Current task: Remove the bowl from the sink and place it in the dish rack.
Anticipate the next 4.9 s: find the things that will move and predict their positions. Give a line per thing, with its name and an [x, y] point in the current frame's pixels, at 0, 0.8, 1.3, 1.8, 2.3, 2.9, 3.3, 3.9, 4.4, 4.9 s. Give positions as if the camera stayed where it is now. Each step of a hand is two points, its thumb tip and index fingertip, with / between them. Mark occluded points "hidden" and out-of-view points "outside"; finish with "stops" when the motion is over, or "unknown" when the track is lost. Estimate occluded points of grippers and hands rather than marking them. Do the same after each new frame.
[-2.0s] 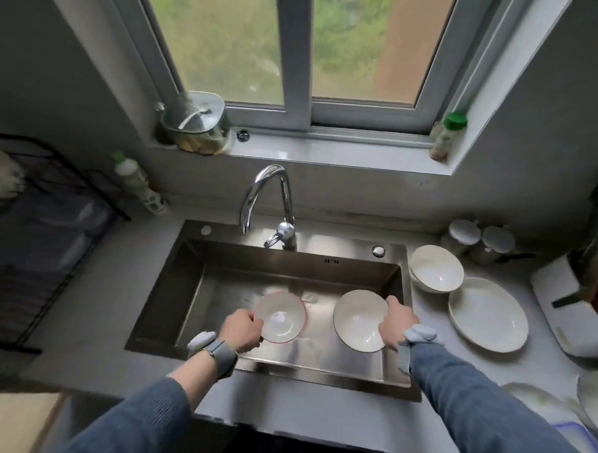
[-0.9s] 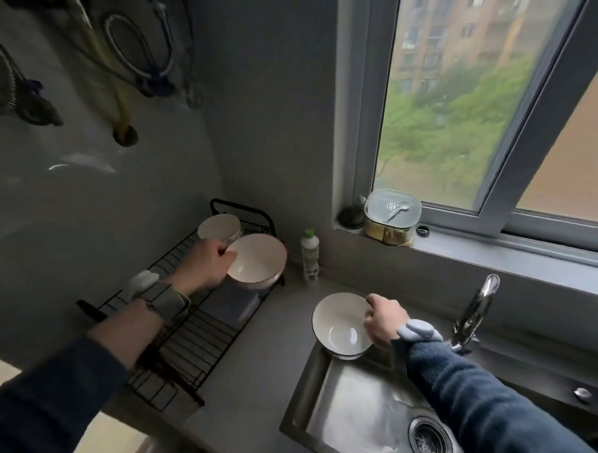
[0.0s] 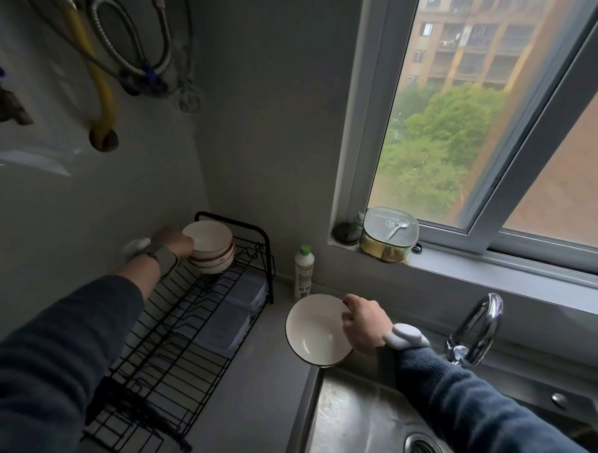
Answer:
dark-rimmed white bowl: [320, 330] [293, 321] [232, 311] [172, 288] [168, 293] [173, 291] [171, 299] stops
left hand: [184, 242]/[184, 247] [207, 242]/[201, 240] [218, 357]/[198, 337] [179, 323]/[153, 322] [179, 320]/[159, 322] [192, 317]/[165, 289] [350, 394]/[348, 364] outside outside outside
right hand: [347, 311]/[343, 311] [323, 305]/[320, 309] [261, 296]/[261, 302] [296, 328]/[290, 326] [303, 341]/[298, 340] [312, 357]/[308, 357] [389, 424]/[387, 422] outside outside outside

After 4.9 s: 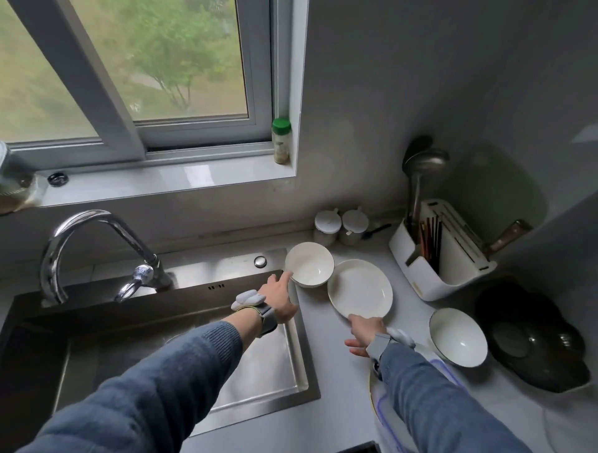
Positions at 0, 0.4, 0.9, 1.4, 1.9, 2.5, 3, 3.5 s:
dark-rimmed white bowl: [309, 264] [310, 263] [287, 278] [154, 358] outside outside outside outside
plain white plate: [360, 290] [360, 291] [348, 288] [257, 311] [123, 368] outside outside outside
left hand: [294, 304]/[292, 275] [304, 285]/[297, 278] [285, 299]/[271, 298] [157, 388]/[139, 390] outside outside outside outside
right hand: [351, 319]/[358, 323] [363, 323]/[357, 323] [357, 320]/[352, 317] [281, 334]/[278, 340] [170, 381]/[162, 394] outside outside outside

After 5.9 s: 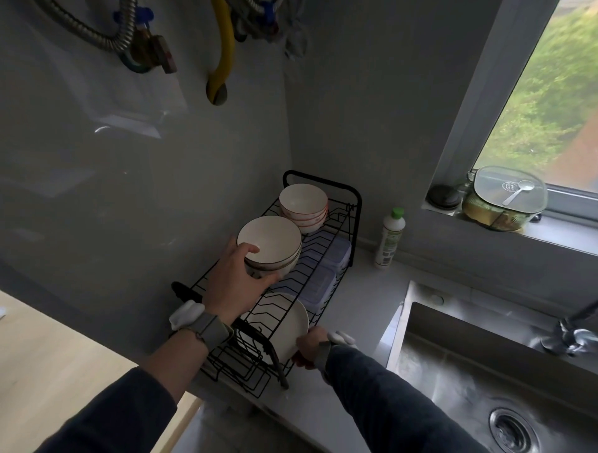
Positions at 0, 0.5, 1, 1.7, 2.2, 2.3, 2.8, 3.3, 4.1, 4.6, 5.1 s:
left hand: [282, 274]/[259, 252] [281, 276]/[259, 250] [280, 281]/[258, 249] [420, 425]/[419, 402] outside outside outside outside outside outside outside

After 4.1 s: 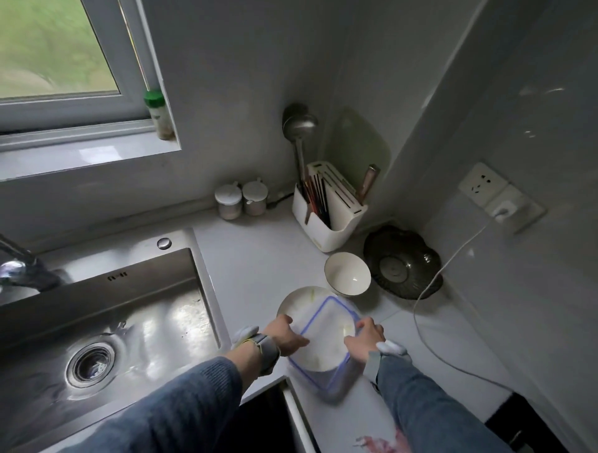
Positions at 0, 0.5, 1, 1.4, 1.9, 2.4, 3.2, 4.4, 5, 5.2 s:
clear container lid with blue trim: [326, 344] [315, 344] [239, 318] [187, 321] [8, 419] outside outside outside outside outside
dark-rimmed white bowl: [348, 274] [347, 274] [347, 273] [347, 262] [220, 278] outside outside outside outside outside
left hand: [309, 340]/[291, 323] [305, 339]/[300, 346] [229, 298]/[232, 308] [174, 323]/[173, 319] outside outside outside outside outside outside
right hand: [348, 340]/[357, 330] [352, 290]/[359, 305] [355, 294]/[355, 296] [355, 282]/[358, 285] [230, 297]/[239, 303] outside/[12, 408] outside outside outside outside

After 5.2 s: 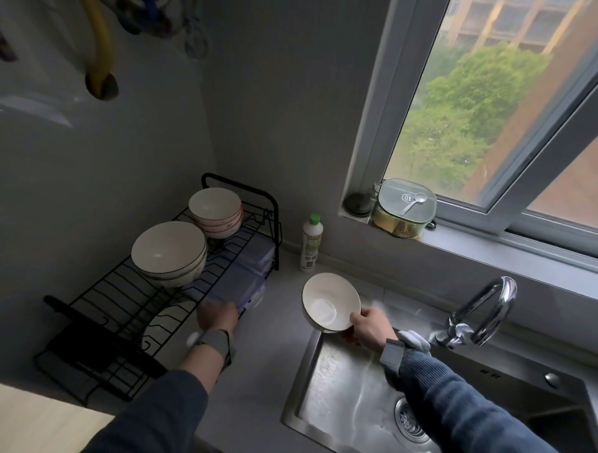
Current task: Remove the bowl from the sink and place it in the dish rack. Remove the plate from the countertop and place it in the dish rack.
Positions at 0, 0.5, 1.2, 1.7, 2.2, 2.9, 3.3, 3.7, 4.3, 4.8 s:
dark-rimmed white bowl: [331, 303] [326, 304] [254, 245] [179, 228] [171, 243] [167, 239] stops
left hand: [229, 312]/[223, 304] [234, 314]/[230, 301] [244, 284]/[229, 248] [177, 262]/[153, 207] [167, 274]/[148, 235] [272, 335]/[284, 297] [394, 442]/[397, 405] outside outside outside
right hand: [353, 318]/[344, 326] [349, 321]/[341, 329] [285, 250]/[279, 267] [209, 237]/[210, 245] [195, 248]/[201, 249] [312, 350]/[309, 336] outside outside outside outside

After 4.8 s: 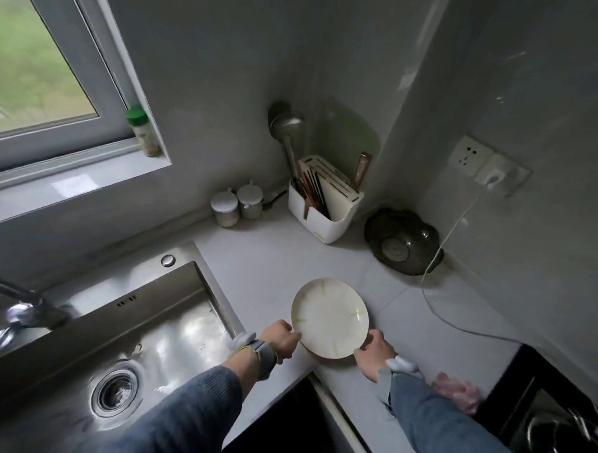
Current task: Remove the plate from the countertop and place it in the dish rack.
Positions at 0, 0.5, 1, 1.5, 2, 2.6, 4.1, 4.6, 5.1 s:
white plate with green streaks: [330, 318] [330, 319] [317, 322] [223, 340] outside outside outside outside outside
green floral plate: hidden hidden [354, 320] [307, 314] [184, 357] outside outside outside outside
left hand: [296, 337]/[291, 338] [295, 342]/[298, 342] [280, 330]/[284, 331] [188, 384]/[198, 381] outside outside outside outside outside
right hand: [357, 350]/[365, 339] [361, 343]/[364, 339] [366, 334]/[362, 336] [339, 329]/[335, 330] [224, 360]/[224, 359] outside outside outside outside

